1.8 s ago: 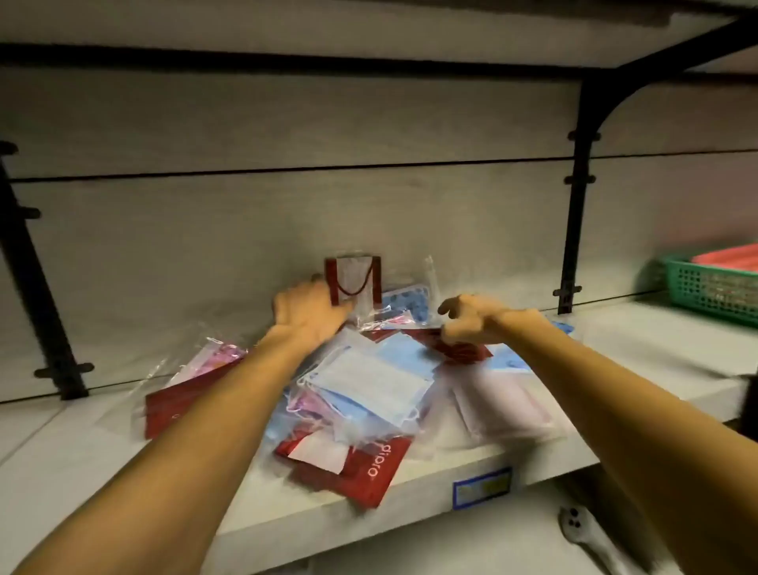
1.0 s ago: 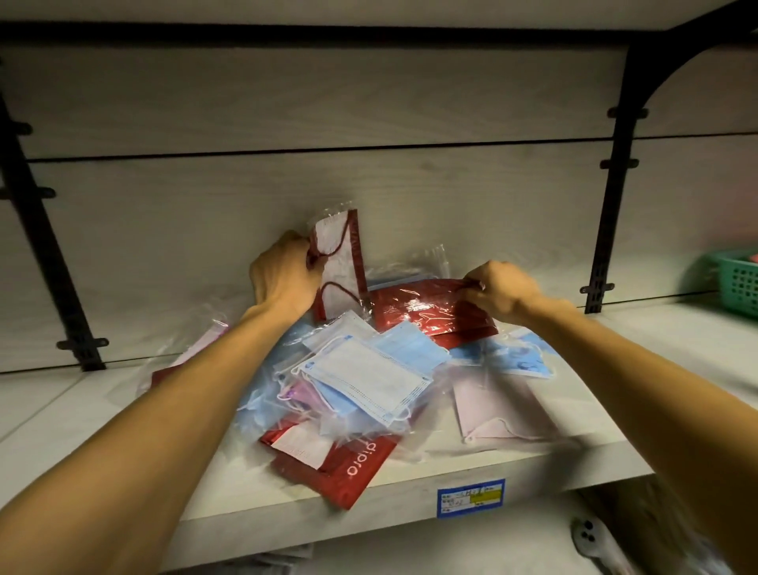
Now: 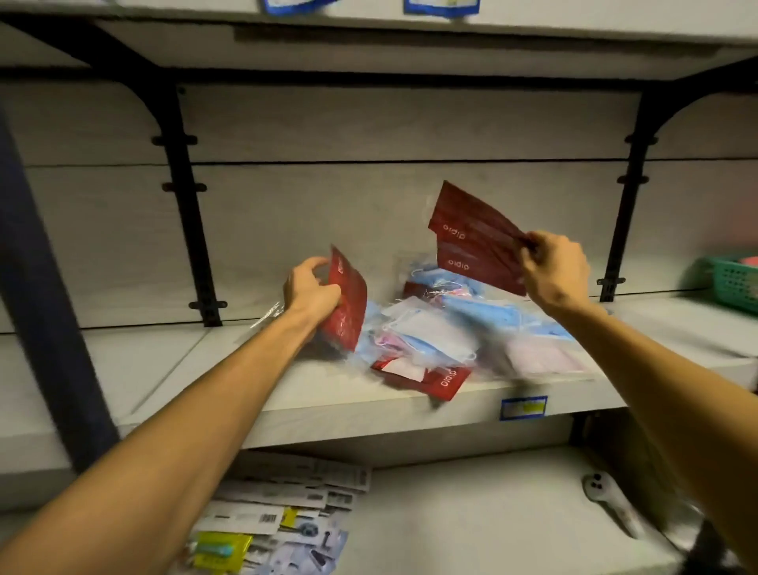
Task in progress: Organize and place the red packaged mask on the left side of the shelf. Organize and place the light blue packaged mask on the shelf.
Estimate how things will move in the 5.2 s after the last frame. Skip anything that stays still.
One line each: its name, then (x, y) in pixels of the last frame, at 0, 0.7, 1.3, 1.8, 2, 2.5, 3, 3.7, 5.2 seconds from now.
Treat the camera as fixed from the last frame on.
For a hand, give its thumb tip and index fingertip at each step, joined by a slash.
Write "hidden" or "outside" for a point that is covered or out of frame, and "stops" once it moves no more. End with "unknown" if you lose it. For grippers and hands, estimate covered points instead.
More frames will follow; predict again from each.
red packaged mask: (345, 301) outside outside outside outside outside outside outside outside
pair of red packaged masks: (480, 241) (211, 258) outside outside outside outside outside outside outside
left hand: (334, 299)/(326, 260) outside outside outside outside outside outside outside (394, 298)/(375, 297)
right hand: (529, 249)/(522, 257) (286, 321)/(286, 322) outside outside outside outside outside outside (447, 331)/(473, 309)

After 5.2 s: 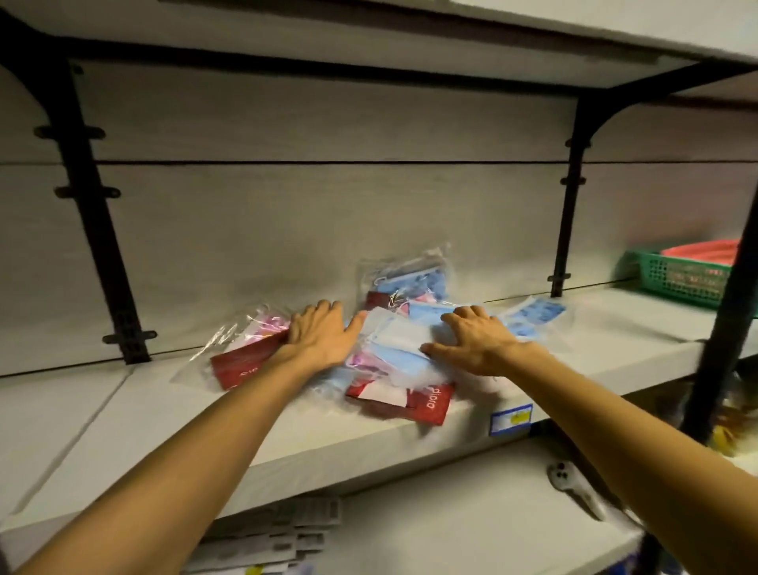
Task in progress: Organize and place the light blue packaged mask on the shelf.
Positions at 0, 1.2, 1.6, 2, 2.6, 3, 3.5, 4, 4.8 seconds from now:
light blue packaged mask: (417, 326) (391, 312) (311, 324) (67, 410) outside outside outside outside outside
blue patterned packaged mask: (400, 336) (484, 265) (422, 281) (220, 332) outside outside outside outside outside
left hand: (362, 312)/(338, 312) (379, 316)/(374, 311) (311, 339)/(280, 311) outside unknown
right hand: (423, 344)/(444, 317) (517, 288)/(519, 278) (466, 299)/(469, 281) (262, 402)/(287, 383) outside outside outside outside outside

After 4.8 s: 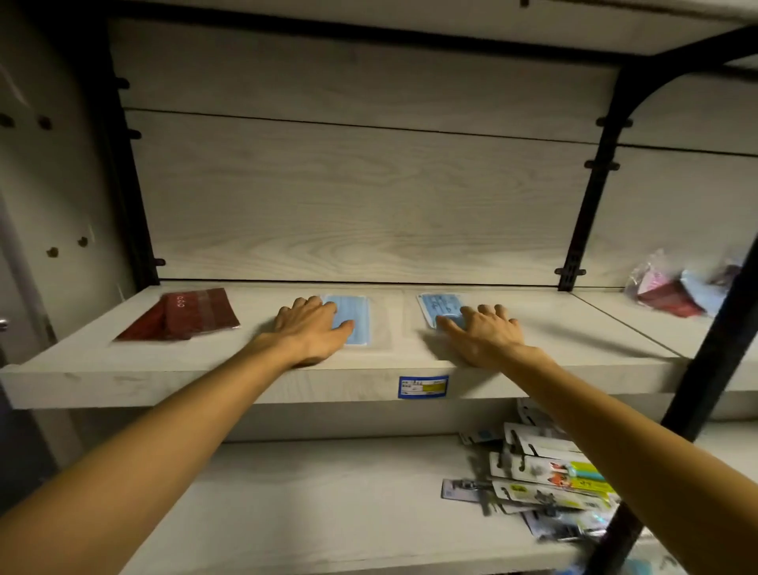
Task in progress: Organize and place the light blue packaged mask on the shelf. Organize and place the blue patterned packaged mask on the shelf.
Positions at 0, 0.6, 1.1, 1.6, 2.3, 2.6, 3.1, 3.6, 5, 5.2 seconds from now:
light blue packaged mask: (345, 320) (383, 325) stops
blue patterned packaged mask: hidden hidden hidden hidden hidden hidden hidden outside (745, 284) (699, 326)
left hand: (348, 319)/(334, 309) (629, 360)/(594, 331) outside outside outside outside outside outside outside outside
right hand: (439, 320)/(462, 312) (719, 379)/(702, 360) outside outside outside outside outside outside outside outside

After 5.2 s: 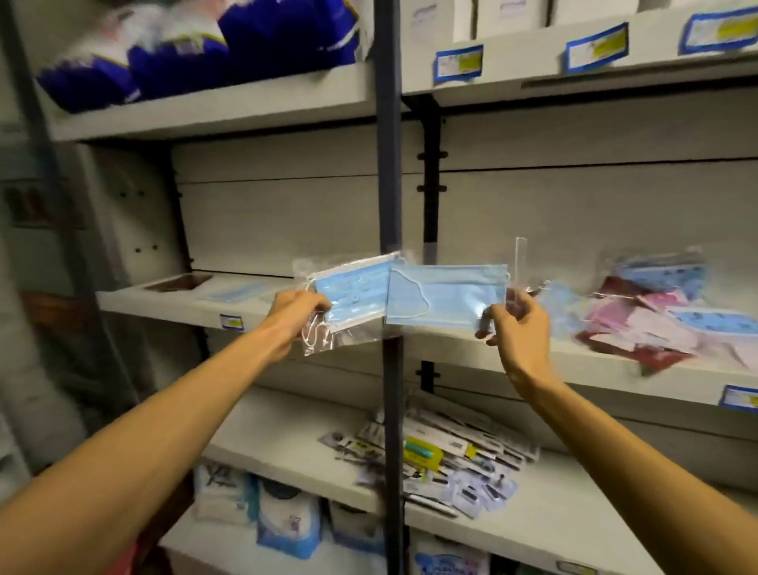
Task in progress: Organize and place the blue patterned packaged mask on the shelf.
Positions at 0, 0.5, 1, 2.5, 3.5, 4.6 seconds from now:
light blue packaged mask: (448, 295) (306, 274) (328, 255) (212, 288) hidden hidden
blue patterned packaged mask: (353, 294) (247, 298) (297, 293) (305, 297) stops
blue patterned packaged mask: (661, 276) (661, 276) (661, 276) (661, 276) (661, 276) (678, 280)
left hand: (328, 307)/(326, 306) (230, 311)/(230, 304) (287, 291)/(274, 290) (238, 284)/(242, 278) (536, 356)/(531, 336) (681, 285)/(678, 253)
right hand: (488, 316)/(488, 296) (327, 293)/(329, 281) (338, 267)/(345, 260) (255, 309)/(277, 289) (629, 400)/(634, 362) (740, 310)/outside

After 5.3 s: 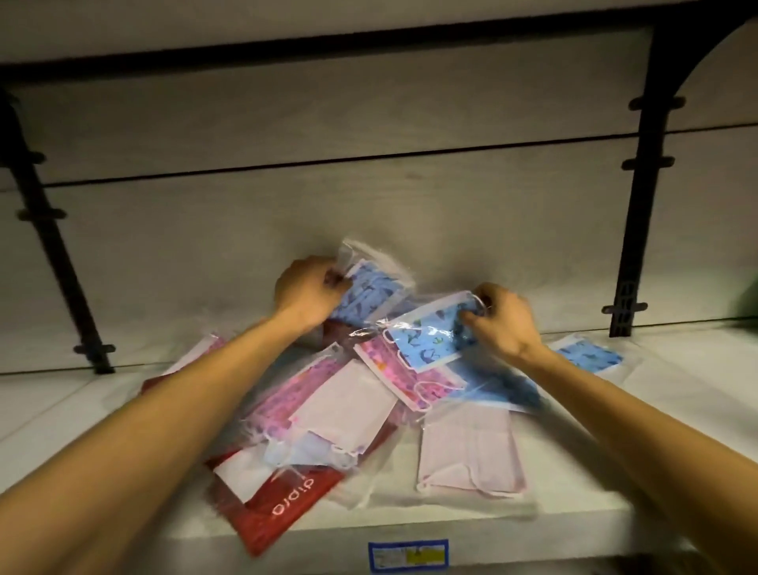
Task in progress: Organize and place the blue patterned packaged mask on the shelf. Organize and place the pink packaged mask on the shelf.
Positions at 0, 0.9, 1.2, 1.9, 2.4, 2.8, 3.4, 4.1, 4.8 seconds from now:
blue patterned packaged mask: (367, 292) (83, 308) outside outside outside outside outside outside outside
blue patterned packaged mask: (436, 332) (242, 295) outside outside outside outside outside outside outside
left hand: (348, 279)/(334, 290) (49, 294)/(51, 282) outside outside outside outside outside outside outside
right hand: (464, 317)/(477, 316) (298, 282)/(300, 283) outside/(20, 388) outside outside outside outside outside outside

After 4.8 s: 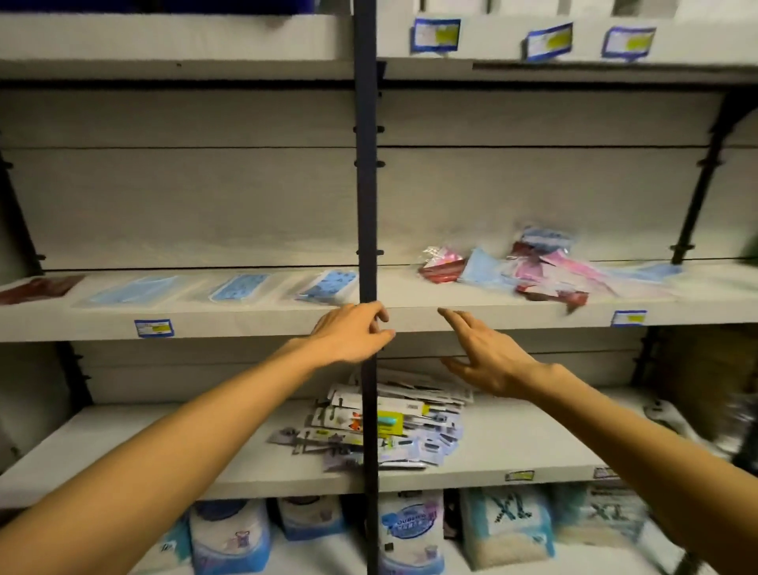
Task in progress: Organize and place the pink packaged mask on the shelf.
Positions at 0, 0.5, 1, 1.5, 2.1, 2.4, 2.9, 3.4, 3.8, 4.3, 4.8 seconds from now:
pink patterned packaged mask: hidden hidden hidden hidden (536, 270) (507, 234) (404, 268) (391, 291) hidden hidden hidden
pink patterned packaged mask: (571, 266) (571, 266) (571, 266) (571, 266) (581, 251) (577, 224) (472, 232) (424, 275) (421, 277) (439, 273) (439, 273)
pink patterned packaged mask: (442, 257) (442, 257) (442, 257) (442, 257) (442, 257) (442, 257) (442, 257) (442, 257) (442, 257) (470, 265) (474, 279)
left hand: (393, 329)/(389, 319) (543, 313)/(535, 307) (583, 268)/(568, 261) (602, 280)/(553, 277) (531, 259)/(537, 264) (498, 226)/(506, 225) (399, 269)/(401, 260) (383, 267)/(373, 254) (417, 286)/(397, 274) (434, 278)/(427, 263) (487, 257)/(485, 268)
right hand: (439, 358)/(439, 301) (597, 338)/(601, 294) (659, 291)/(661, 260) (603, 270)/(605, 254) (591, 265)/(587, 255) (575, 240)/(572, 233) (465, 248)/(463, 240) (415, 264)/(413, 270) (424, 275)/(422, 279) (466, 280)/(460, 279) (534, 260)/(527, 243)

